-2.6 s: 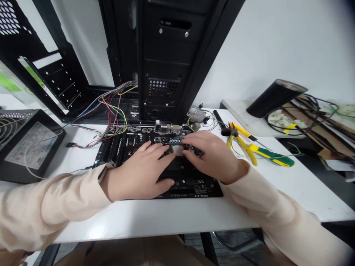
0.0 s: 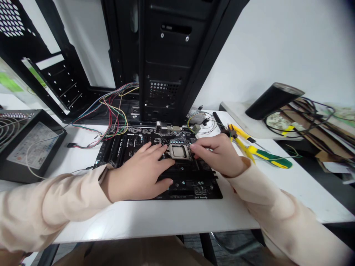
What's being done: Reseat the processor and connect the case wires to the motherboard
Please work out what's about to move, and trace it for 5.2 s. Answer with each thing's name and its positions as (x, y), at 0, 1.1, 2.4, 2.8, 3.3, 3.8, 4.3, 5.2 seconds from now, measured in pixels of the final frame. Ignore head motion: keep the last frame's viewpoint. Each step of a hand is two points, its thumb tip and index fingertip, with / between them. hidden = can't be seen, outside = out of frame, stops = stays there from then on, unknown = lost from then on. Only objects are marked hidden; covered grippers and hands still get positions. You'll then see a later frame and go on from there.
metal socket load plate: (179, 152) (179, 152) (179, 152) (179, 152) (187, 144) (192, 151) (198, 153) (198, 153)
thin metal socket lever: (191, 152) (192, 149) (185, 154) (191, 151) (196, 155) (202, 158) stops
left hand: (170, 179)/(173, 164) (170, 178)/(174, 160) (166, 174)/(174, 148) (167, 174)/(172, 149) (168, 175)/(171, 158) (169, 176)/(171, 163) (169, 176)/(171, 162) (169, 176)/(174, 160)
right hand: (190, 144)/(200, 159) (193, 140)/(211, 155) (186, 154)/(183, 151) (190, 145)/(188, 146) (187, 152)/(181, 134) (199, 143)/(191, 140) (197, 140)/(198, 146) (181, 159)/(172, 144)

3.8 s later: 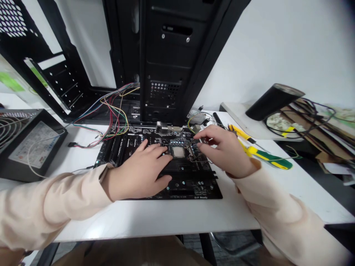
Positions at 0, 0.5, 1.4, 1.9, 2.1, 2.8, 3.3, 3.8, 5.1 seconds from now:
square silver processor: (179, 151) (179, 151) (178, 152) (179, 152) (179, 152) (179, 153) (183, 153) (190, 146) (214, 139)
right hand: (199, 144)/(192, 141) (198, 140)/(198, 146) (182, 159)/(173, 144) (183, 160)/(173, 147) (183, 160)/(174, 147) (183, 161)/(172, 149) (186, 155)/(178, 147) (192, 146)/(189, 138) (214, 135)/(214, 132)

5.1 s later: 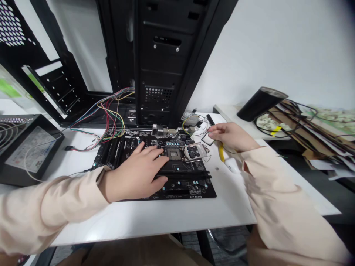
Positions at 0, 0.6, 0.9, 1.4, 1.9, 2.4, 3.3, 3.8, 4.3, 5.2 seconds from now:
square silver processor: (207, 140) (204, 140) (204, 141) (200, 137) (200, 135) (201, 137) (203, 142) stops
left hand: (165, 176)/(167, 162) (165, 176)/(168, 162) (165, 176)/(167, 162) (164, 176)/(167, 162) (163, 174)/(167, 147) (163, 168)/(165, 135) (155, 165)/(166, 144) (155, 163)/(164, 142) (154, 173)/(160, 161) (150, 171)/(162, 167)
right hand: (208, 136)/(207, 133) (207, 137)/(203, 131) (210, 134)/(205, 121) (201, 133)/(193, 128) (200, 132)/(195, 130) (196, 136)/(191, 135) (192, 141)/(188, 137) stops

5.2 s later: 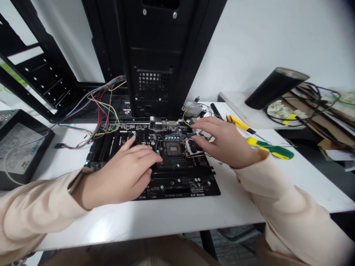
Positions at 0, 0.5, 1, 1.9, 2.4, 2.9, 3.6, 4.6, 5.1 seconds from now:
left hand: (146, 169)/(160, 164) (140, 169)/(159, 164) (137, 170)/(159, 165) (142, 166)/(159, 165) (139, 167)/(160, 165) (140, 167)/(159, 164) (145, 167)/(159, 166) (138, 170)/(158, 167) (146, 167)/(159, 167)
right hand: (194, 135)/(190, 129) (194, 135)/(189, 130) (194, 136)/(189, 131) (193, 137)/(188, 131) (193, 137)/(189, 131) (193, 137)/(189, 131) (193, 136)/(189, 131) (208, 126)/(206, 129) (200, 132)/(200, 141)

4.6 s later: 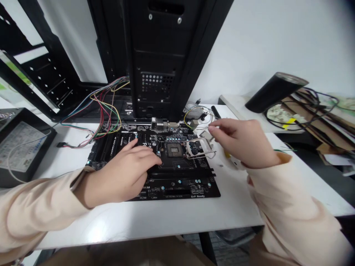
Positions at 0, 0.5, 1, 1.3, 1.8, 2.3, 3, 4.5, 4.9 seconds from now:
square silver processor: (207, 135) (202, 141) (201, 137) (201, 137) (206, 136) (207, 136) (225, 118) (177, 151) (177, 150)
left hand: (140, 170)/(160, 168) (148, 168)/(160, 168) (147, 169)/(160, 169) (147, 168)/(160, 168) (148, 168)/(160, 168) (149, 170)/(160, 169) (148, 172)/(157, 173) (165, 172)/(167, 161) (165, 172)/(167, 161)
right hand: (210, 128)/(207, 131) (202, 134)/(202, 142) (201, 134)/(202, 140) (200, 134)/(199, 138) (211, 132)/(211, 134) (207, 137)/(205, 135) (220, 121)/(220, 115) (180, 145)/(171, 146) (180, 145)/(171, 145)

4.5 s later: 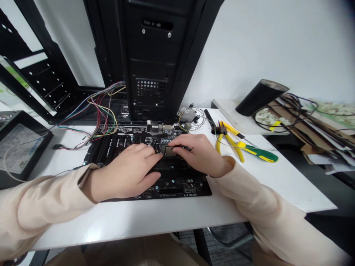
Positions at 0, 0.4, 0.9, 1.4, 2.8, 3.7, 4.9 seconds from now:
left hand: (159, 172)/(161, 162) (159, 172)/(161, 162) (158, 173)/(161, 163) (159, 172)/(161, 164) (156, 172)/(158, 163) (155, 171)/(157, 165) (155, 169)/(158, 150)
right hand: (173, 146)/(165, 147) (174, 146)/(165, 146) (174, 146)/(164, 147) (172, 149)/(166, 153) (179, 145)/(172, 144) (185, 143)/(181, 145) (170, 173)/(163, 155)

